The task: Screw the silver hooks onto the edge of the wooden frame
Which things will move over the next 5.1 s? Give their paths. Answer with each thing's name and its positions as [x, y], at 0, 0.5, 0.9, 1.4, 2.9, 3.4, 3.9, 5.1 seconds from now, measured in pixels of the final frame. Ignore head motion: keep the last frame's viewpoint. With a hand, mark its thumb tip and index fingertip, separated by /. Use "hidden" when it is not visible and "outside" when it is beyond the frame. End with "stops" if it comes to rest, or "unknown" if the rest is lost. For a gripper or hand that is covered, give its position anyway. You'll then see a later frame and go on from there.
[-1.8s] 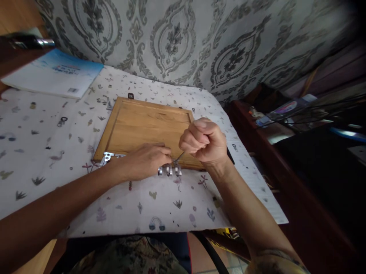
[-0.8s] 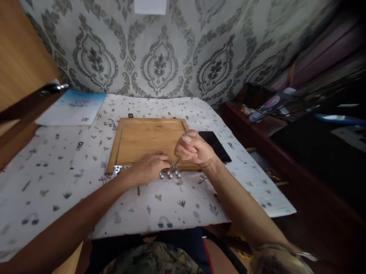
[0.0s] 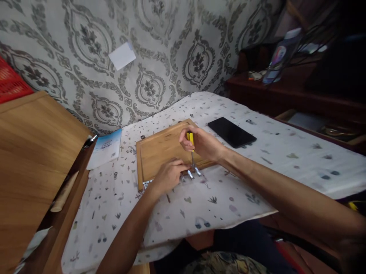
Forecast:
yellow-handled screwdriver: [192, 146] [186, 149] [188, 152] [184, 149] [186, 147] [184, 151] [187, 156] [186, 160]
right hand: [184, 125]/[184, 141] [181, 133]/[185, 149] [179, 144]/[182, 154] [169, 141]/[169, 151] [175, 129]/[170, 136] [170, 143]/[189, 156] [183, 125]/[195, 146] [177, 134]/[179, 138]

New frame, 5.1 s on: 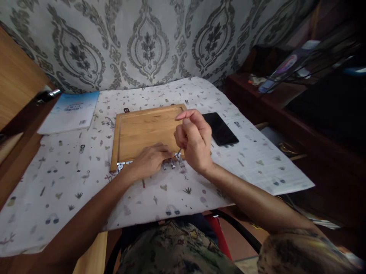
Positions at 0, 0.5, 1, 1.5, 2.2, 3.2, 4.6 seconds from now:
yellow-handled screwdriver: [181, 149] [179, 144] [181, 150] [181, 138] [181, 148] [182, 149] [180, 138]
right hand: [179, 114]/[179, 120] [167, 131]/[156, 130] [184, 115]/[178, 119] [171, 119]/[181, 141] [184, 109]/[192, 138] [182, 109]/[174, 130] [168, 119]/[176, 141]

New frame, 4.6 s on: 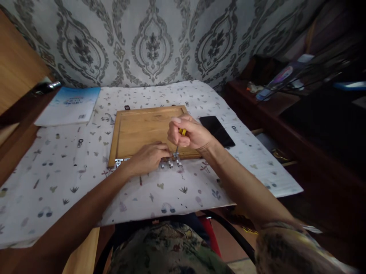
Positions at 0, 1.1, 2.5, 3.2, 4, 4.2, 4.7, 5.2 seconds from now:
yellow-handled screwdriver: [181, 136] [182, 139] hidden [179, 134] [180, 146] [184, 143] [182, 140] [180, 145]
right hand: [171, 116]/[177, 139] [172, 118]/[188, 139] [158, 141]/[146, 146] [180, 113]/[169, 130] [188, 107]/[189, 137] [197, 101]/[191, 130] [173, 121]/[192, 141] [183, 105]/[190, 136]

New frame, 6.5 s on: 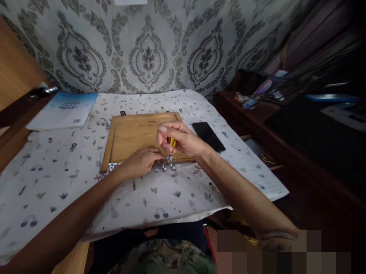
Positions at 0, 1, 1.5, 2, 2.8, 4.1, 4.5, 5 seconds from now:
yellow-handled screwdriver: [172, 144] [173, 149] [173, 142] [171, 150] [172, 143] [168, 149] [169, 151] [170, 145]
left hand: [159, 158]/[170, 162] [158, 160]/[167, 163] [162, 161]/[167, 165] [160, 161]/[167, 165] [160, 161]/[166, 166] [162, 162]/[166, 166] [160, 161]/[167, 166] [164, 167]/[165, 165]
right hand: [158, 127]/[160, 143] [178, 116]/[172, 115] [160, 131]/[149, 136] [173, 121]/[170, 127] [164, 119]/[161, 126] [162, 122]/[157, 131] [167, 118]/[166, 131] [164, 120]/[162, 131]

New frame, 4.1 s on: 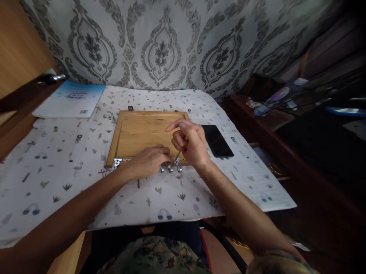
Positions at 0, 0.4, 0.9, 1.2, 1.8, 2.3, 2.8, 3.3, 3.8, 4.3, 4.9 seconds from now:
yellow-handled screwdriver: [181, 151] [182, 153] [182, 146] [186, 145] [197, 144] [197, 146] [198, 145] stops
left hand: [168, 162]/[172, 166] [166, 161]/[172, 166] [170, 167]/[170, 165] [154, 151]/[163, 155] [107, 115]/[103, 109] [108, 119]/[106, 114] [102, 115]/[99, 111] [121, 129]/[122, 128] [170, 146]/[171, 148] [179, 153]/[179, 157] [177, 158]/[179, 163]
right hand: [178, 121]/[170, 131] [183, 118]/[179, 131] [179, 119]/[175, 131] [186, 120]/[180, 131] [207, 119]/[200, 129] [207, 120]/[199, 129] [207, 120]/[200, 129] [207, 121]/[200, 131] stops

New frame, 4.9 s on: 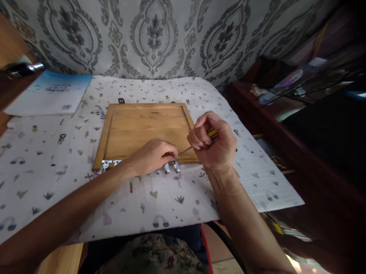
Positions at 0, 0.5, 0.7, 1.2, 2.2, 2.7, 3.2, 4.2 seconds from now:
right hand: [208, 111]/[202, 128] [210, 111]/[200, 126] [209, 112]/[200, 127] [209, 113]/[201, 128] [216, 109]/[204, 128] [217, 109]/[204, 128] [222, 108]/[210, 128] [218, 111]/[207, 129]

